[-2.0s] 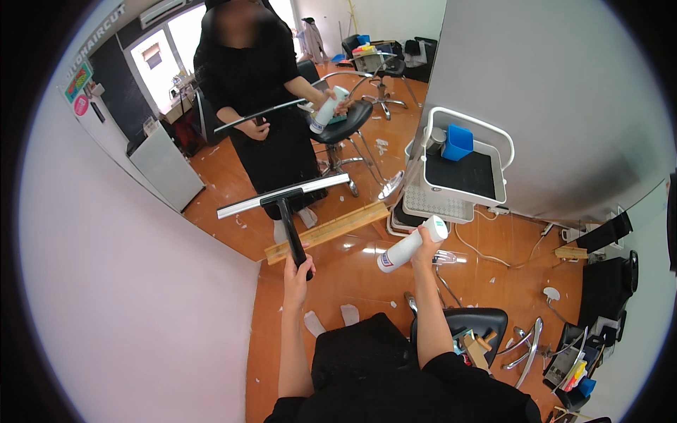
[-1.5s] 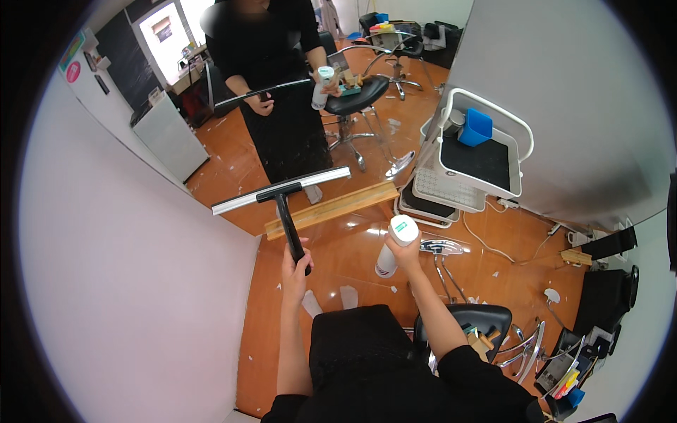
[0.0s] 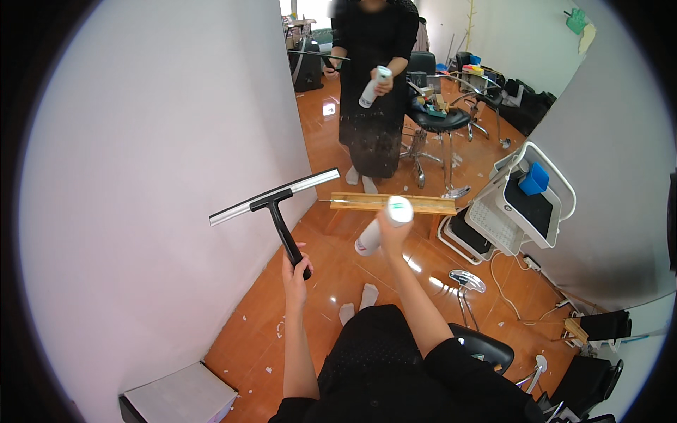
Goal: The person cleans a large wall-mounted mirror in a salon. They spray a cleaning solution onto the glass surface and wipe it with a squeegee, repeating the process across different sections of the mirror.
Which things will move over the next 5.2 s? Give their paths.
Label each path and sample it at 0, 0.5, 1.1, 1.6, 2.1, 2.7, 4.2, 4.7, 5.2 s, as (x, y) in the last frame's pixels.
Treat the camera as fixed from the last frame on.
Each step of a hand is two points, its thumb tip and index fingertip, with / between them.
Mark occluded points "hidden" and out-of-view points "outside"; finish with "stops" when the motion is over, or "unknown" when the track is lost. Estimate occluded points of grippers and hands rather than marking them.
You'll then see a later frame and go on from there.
black and silver squeegee: (275, 210) (280, 205) (386, 170) (455, 168) (471, 160) (532, 113) (478, 168) (469, 180) (457, 124)
white spray bottle: (383, 225) (376, 232) (442, 228) (458, 223) (461, 219) (442, 182) (421, 193) (421, 185) (404, 170)
left hand: (305, 258)/(303, 245) (316, 256)/(299, 234) (414, 249)/(410, 221) (453, 245)/(452, 218) (459, 236)/(463, 213) (444, 200)/(447, 178) (422, 207)/(421, 192) (425, 200)/(425, 186) (411, 185)/(410, 171)
right hand: (373, 215)/(379, 209) (368, 221)/(378, 207) (431, 215)/(443, 209) (480, 212)/(470, 197) (466, 190)/(462, 183) (530, 130)/(524, 131) (475, 183)/(469, 183) (463, 195)/(457, 193) (449, 150)/(444, 141)

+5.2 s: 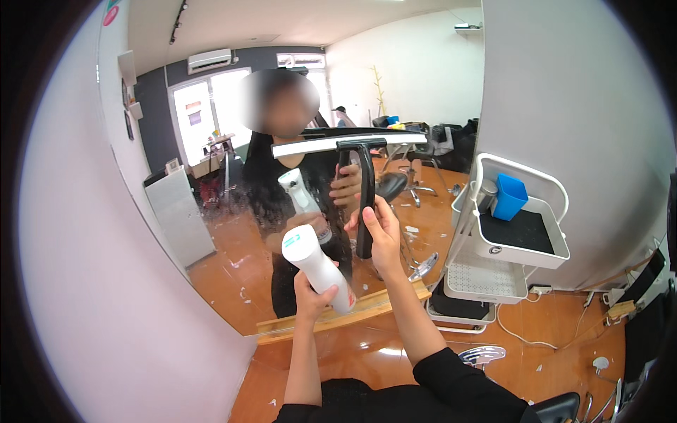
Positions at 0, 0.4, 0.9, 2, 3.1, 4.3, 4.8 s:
black and silver squeegee: (365, 160) (348, 149) (349, 209) (277, 187) (286, 269) (220, 255) (224, 267)
white spray bottle: (319, 269) (294, 265) (274, 293) (231, 312) (217, 324) (192, 333) (191, 323)
left hand: (337, 286)/(330, 266) (312, 284)/(306, 262) (287, 315)/(286, 293) (248, 333)/(245, 309) (232, 340)/(228, 321) (206, 346)/(200, 330) (205, 337)/(200, 320)
right hand: (369, 207)/(358, 197) (350, 191)/(343, 191) (351, 243)/(346, 246) (282, 230)/(268, 226) (293, 297)/(290, 298) (227, 285)/(234, 298) (243, 301)/(257, 291)

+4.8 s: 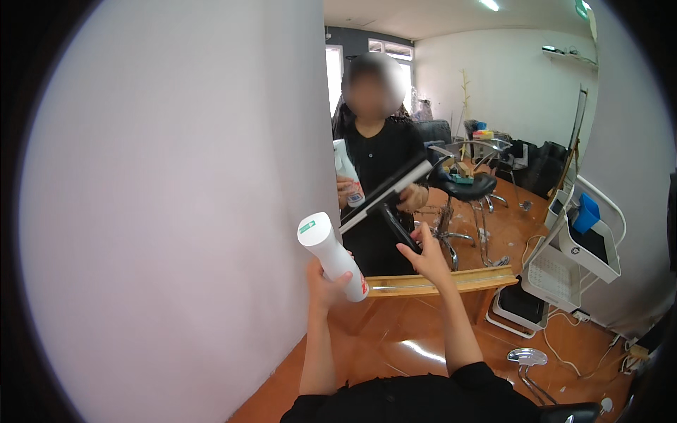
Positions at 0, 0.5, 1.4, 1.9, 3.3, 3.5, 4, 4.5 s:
black and silver squeegee: (387, 207) (345, 152) (462, 158) (498, 169) (537, 199) (535, 209) (570, 226) (561, 214)
white spray bottle: (333, 256) (334, 249) (440, 241) (469, 238) (489, 241) (491, 242) (492, 246) (484, 249)
left hand: (349, 273)/(343, 256) (347, 266)/(343, 248) (453, 256)/(445, 239) (483, 255)/(475, 239) (499, 258)/(491, 243) (501, 258)/(495, 244) (502, 262)/(494, 247) (494, 266)/(488, 251)
right hand: (400, 242)/(414, 236) (377, 171)/(383, 158) (486, 183)/(492, 172) (520, 193)/(525, 184) (536, 224)/(537, 226) (532, 233)/(533, 236) (566, 233)/(560, 233) (557, 209)/(557, 217)

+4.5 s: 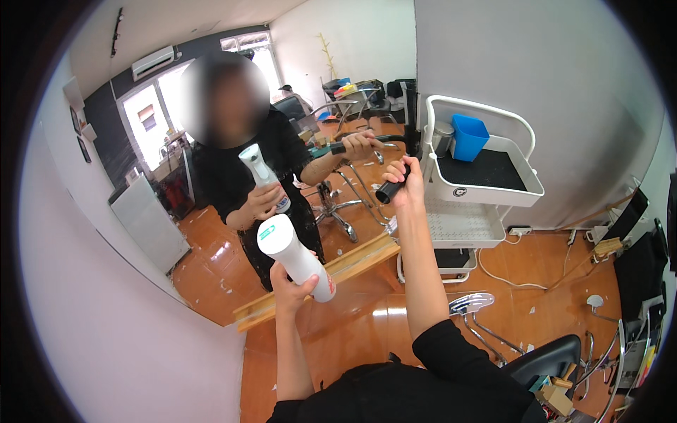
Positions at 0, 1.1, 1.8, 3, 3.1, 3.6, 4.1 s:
black and silver squeegee: (411, 159) (289, 192) (175, 231) (145, 268) (149, 264) (196, 229) (267, 187)
white spray bottle: (296, 258) (206, 308) (175, 330) (176, 334) (178, 331) (204, 302) (249, 274)
left hand: (316, 275)/(307, 256) (222, 325)/(216, 303) (191, 343)/(184, 323) (192, 343)/(186, 328) (195, 341)/(188, 325) (223, 313)/(214, 294) (269, 285)/(260, 267)
right hand: (404, 155)/(406, 165) (269, 196)/(269, 212) (169, 263)/(175, 268) (163, 273)/(167, 259) (165, 270)/(171, 254) (215, 237)/(227, 217) (290, 199)/(306, 183)

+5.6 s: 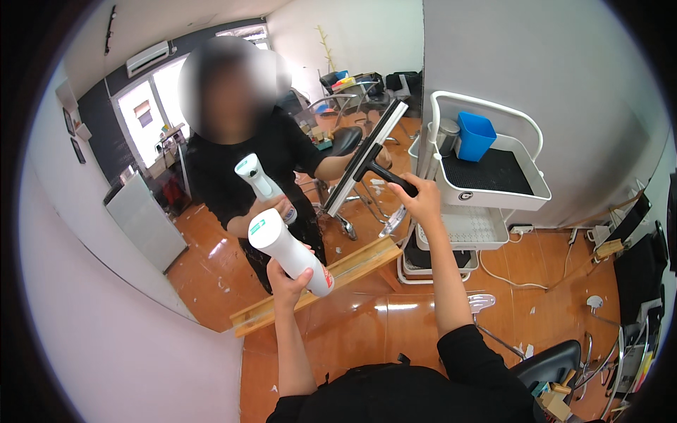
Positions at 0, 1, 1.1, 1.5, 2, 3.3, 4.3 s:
black and silver squeegee: (372, 165) (401, 218) (389, 222) (277, 239) (259, 259) (249, 265) (158, 323)
white spray bottle: (291, 252) (293, 264) (291, 271) (286, 324) (281, 367) (389, 305) (292, 352)
left hand: (311, 269)/(303, 249) (311, 283)/(306, 263) (308, 292)/(303, 270) (299, 342)/(287, 311) (285, 335)/(303, 324) (291, 327)/(299, 309) (205, 368)/(211, 353)
right hand: (391, 185)/(399, 184) (399, 233)/(390, 241) (392, 245)/(383, 242) (261, 333)/(274, 288) (268, 364)/(261, 323) (393, 288)/(392, 278) (280, 353)/(275, 335)

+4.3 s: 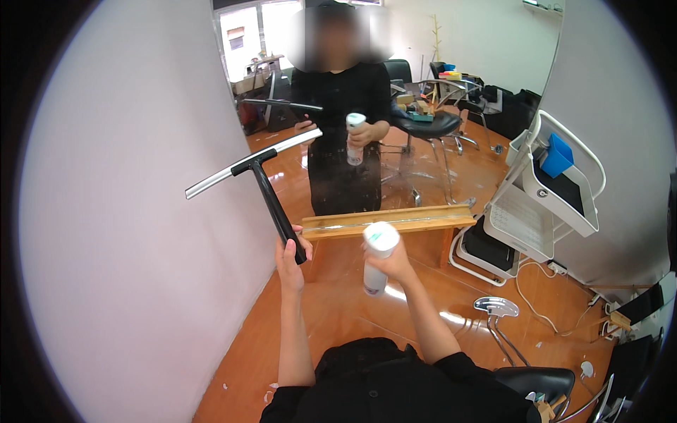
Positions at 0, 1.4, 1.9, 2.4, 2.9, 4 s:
black and silver squeegee: (260, 177) (317, 180) (292, 155) (290, 106) (299, 141) (337, 184)
white spray bottle: (378, 256) (341, 263) (309, 254) (264, 236) (252, 236) (261, 244)
left hand: (289, 238)/(299, 228) (351, 283)/(344, 249) (313, 273)/(315, 246) (276, 249)/(272, 226) (263, 247)/(258, 228) (269, 250)/(266, 236)
right hand: (365, 253)/(369, 235) (316, 252)/(337, 228) (296, 202)/(294, 197) (291, 131)/(286, 152) (300, 166)/(297, 184) (336, 210)/(334, 216)

